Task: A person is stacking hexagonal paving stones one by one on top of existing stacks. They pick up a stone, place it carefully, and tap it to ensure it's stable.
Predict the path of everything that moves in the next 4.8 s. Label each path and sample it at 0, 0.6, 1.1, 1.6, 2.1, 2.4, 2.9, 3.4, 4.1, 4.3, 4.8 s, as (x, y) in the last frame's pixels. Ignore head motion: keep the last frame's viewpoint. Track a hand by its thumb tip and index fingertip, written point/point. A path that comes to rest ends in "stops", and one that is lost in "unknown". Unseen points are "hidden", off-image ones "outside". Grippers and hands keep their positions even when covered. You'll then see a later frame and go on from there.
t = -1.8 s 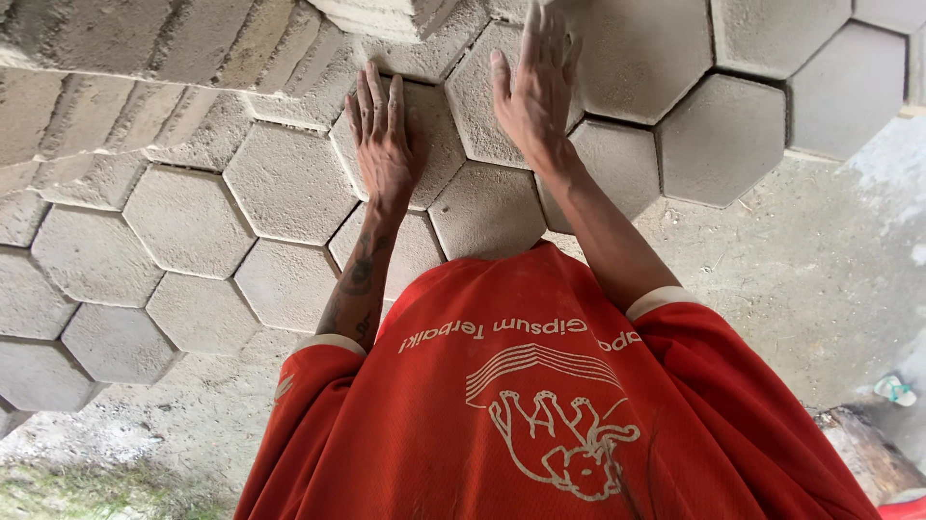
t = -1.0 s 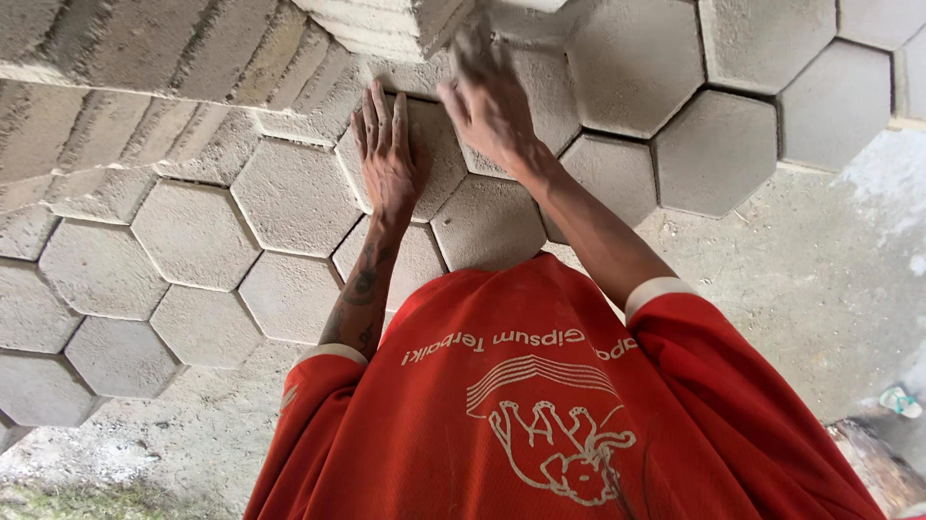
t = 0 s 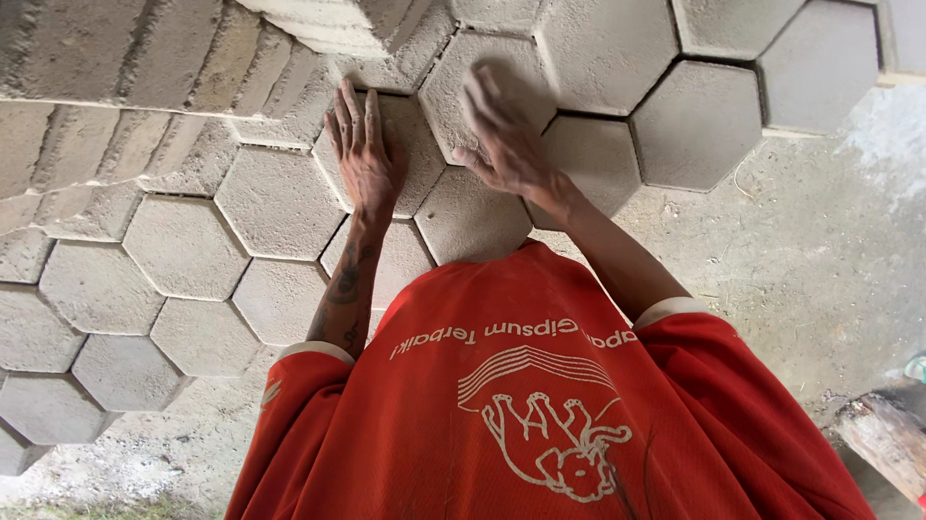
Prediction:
left hand: (389, 122)/(370, 89) (489, 174)/(473, 131) (465, 163)/(405, 125) (456, 150)/(393, 111) (494, 104)/(445, 47) (422, 97)/(369, 70) (362, 202)/(331, 174) (366, 202)/(340, 181) (353, 208)/(321, 183) stops
right hand: (457, 152)/(462, 86) (535, 98)/(523, 62) (522, 105)/(507, 72) (519, 105)/(501, 73) (514, 101)/(497, 74) (513, 98)/(501, 65) (430, 132)/(436, 90) unknown

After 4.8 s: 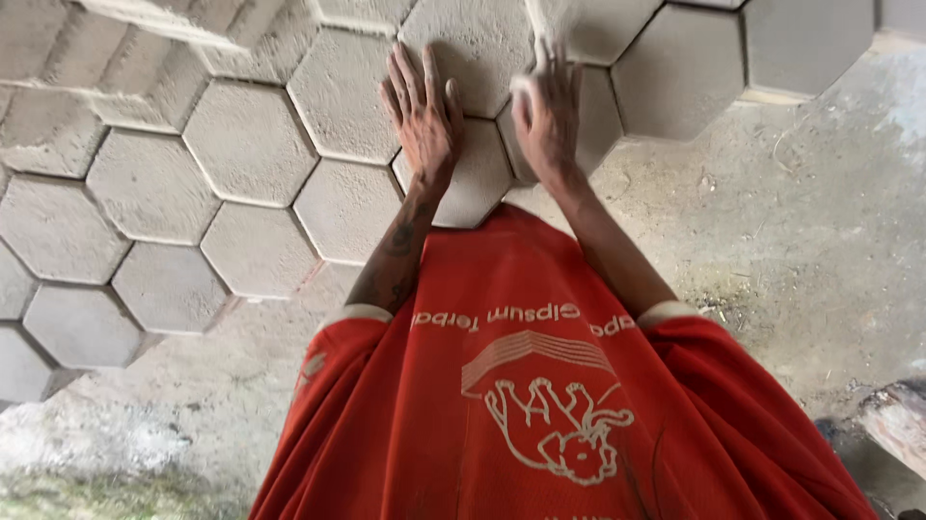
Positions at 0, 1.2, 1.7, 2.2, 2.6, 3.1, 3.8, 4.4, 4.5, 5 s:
left hand: (453, 92)/(428, 57) (399, 53)/(383, 11) (402, 45)/(386, 5) (371, 57)/(359, 20) (374, 58)/(361, 22) stops
right hand: (524, 97)/(519, 85) (448, 58)/(471, 4) outside outside outside outside (385, 11)/outside (442, 29)/outside (420, 47)/outside (424, 120)/(443, 63)

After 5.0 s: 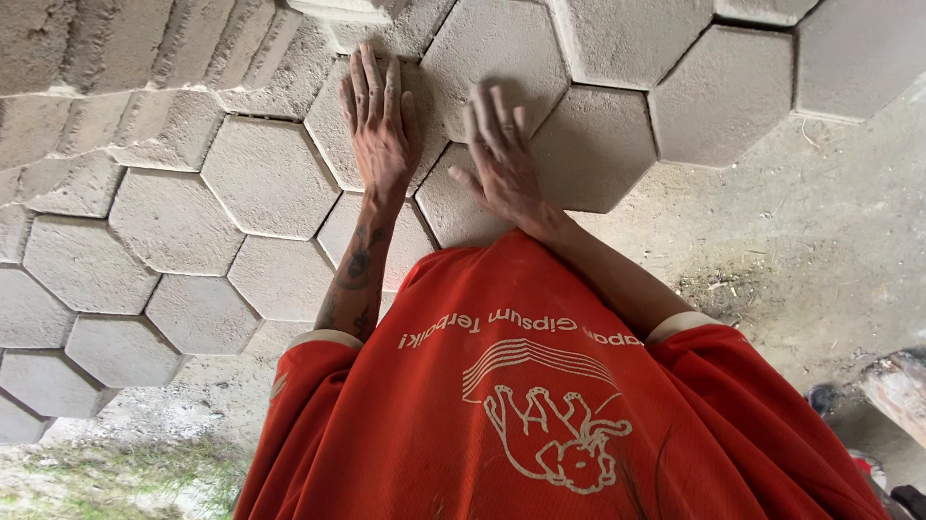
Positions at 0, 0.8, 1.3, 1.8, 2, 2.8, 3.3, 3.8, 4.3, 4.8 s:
left hand: (405, 93)/(391, 54) (405, 96)/(391, 57) (415, 95)/(402, 55) (463, 71)/(449, 23) (463, 69)/(448, 21) (387, 165)/(368, 132) (383, 160)/(366, 128) (376, 170)/(355, 137) (369, 175)/(347, 147) (388, 172)/(370, 134)
right hand: (455, 159)/(474, 97) (450, 71)/(457, 14) (482, 94)/(484, 45) outside outside (486, 133)/(513, 90) (444, 184)/(463, 131) (454, 166)/(493, 124) (440, 173)/(482, 137) (458, 94)/(496, 51)

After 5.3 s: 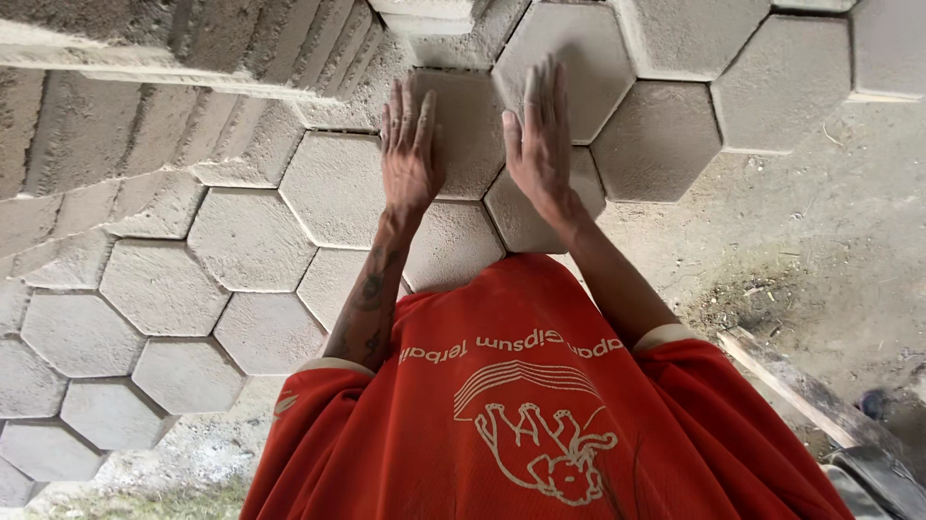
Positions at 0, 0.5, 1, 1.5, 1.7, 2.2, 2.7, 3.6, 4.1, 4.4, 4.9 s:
left hand: (434, 127)/(428, 92) (414, 143)/(400, 107) (409, 141)/(397, 107) (402, 145)/(390, 111) (379, 163)/(366, 129) (378, 170)/(368, 140) (376, 168)/(367, 141) (376, 167)/(368, 137) (378, 164)/(369, 135) (378, 166)/(369, 136) (370, 173)/(361, 145)
right hand: (504, 114)/(525, 75) (443, 98)/(461, 46) (437, 127)/(440, 82) (446, 166)/(447, 127) (459, 177)/(483, 134) (455, 130)/(469, 84) (428, 167)/(425, 127) (452, 151)/(477, 93) (473, 174)/(499, 127) (443, 174)/(464, 122) (427, 101)/(463, 55)

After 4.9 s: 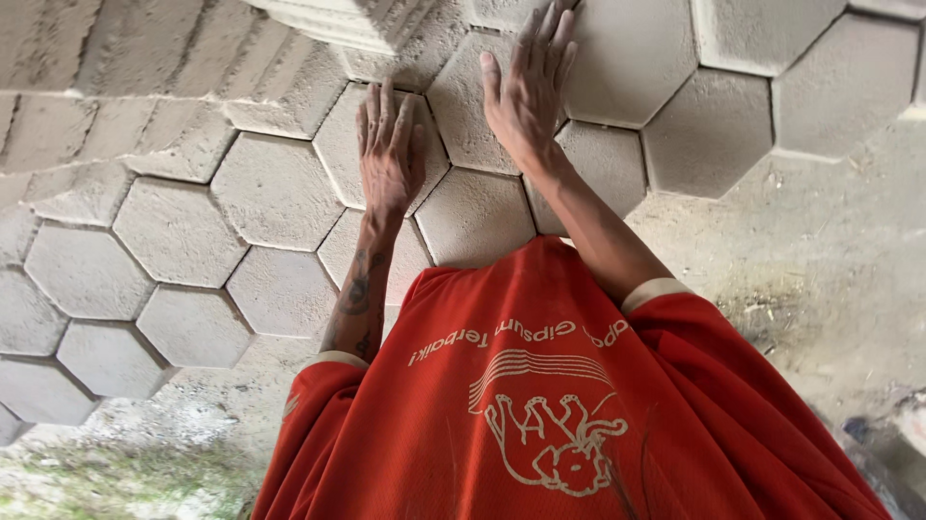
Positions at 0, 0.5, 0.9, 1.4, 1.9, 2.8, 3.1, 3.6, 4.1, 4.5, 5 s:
left hand: (416, 126)/(410, 95) (385, 145)/(374, 115) (378, 144)/(369, 116) (376, 154)/(372, 127) (377, 155)/(375, 127) (374, 158)/(368, 129) (368, 164)/(366, 136) (365, 149)/(366, 120) (358, 143)/(357, 112) (331, 172)/(308, 142) (339, 175)/(312, 145)
right hand: (483, 57)/(530, 9) (419, 50)/(469, 0) (414, 70)/(426, 16) (422, 81)/(423, 41) (438, 176)/(426, 131) (449, 198)/(465, 169) (451, 183)/(464, 145) (432, 76)/(479, 31) (417, 63)/(425, 12) (384, 130)/(374, 90) (396, 163)/(397, 113)

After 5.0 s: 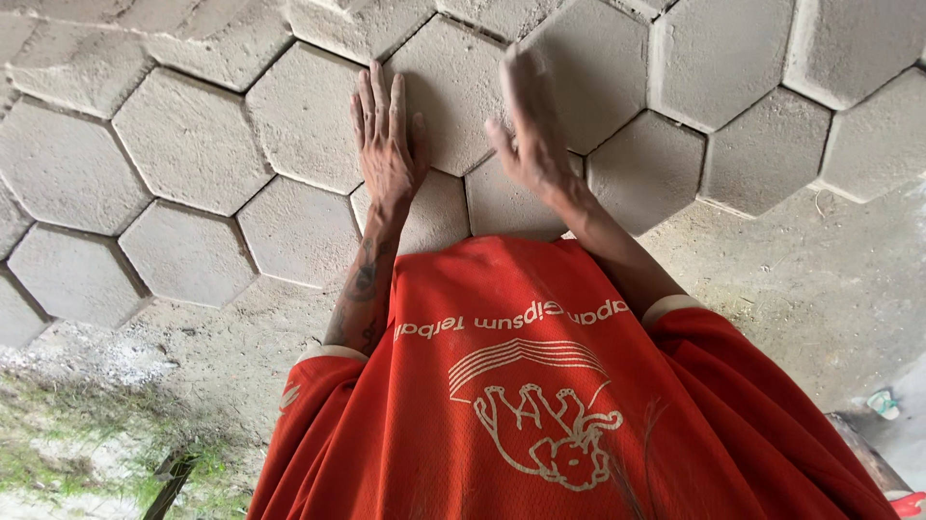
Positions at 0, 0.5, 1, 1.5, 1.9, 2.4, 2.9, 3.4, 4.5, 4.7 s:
left hand: (416, 116)/(398, 76) (414, 115)/(398, 77) (374, 126)/(359, 91) (356, 150)/(339, 117) (353, 159)/(336, 124) (345, 155)/(325, 126) (319, 139)/(297, 101) (290, 114)/(271, 76) (281, 113)/(265, 76) (279, 113)/(264, 75)
right hand: (485, 116)/(507, 61) (502, 137)/(513, 117) (451, 118)/(473, 68) (413, 138)/(425, 88) (419, 186)/(417, 149) (404, 187)/(424, 156) (435, 96)/(470, 59) (399, 23)/outside (339, 55)/(345, 3) (354, 86)/(355, 44)

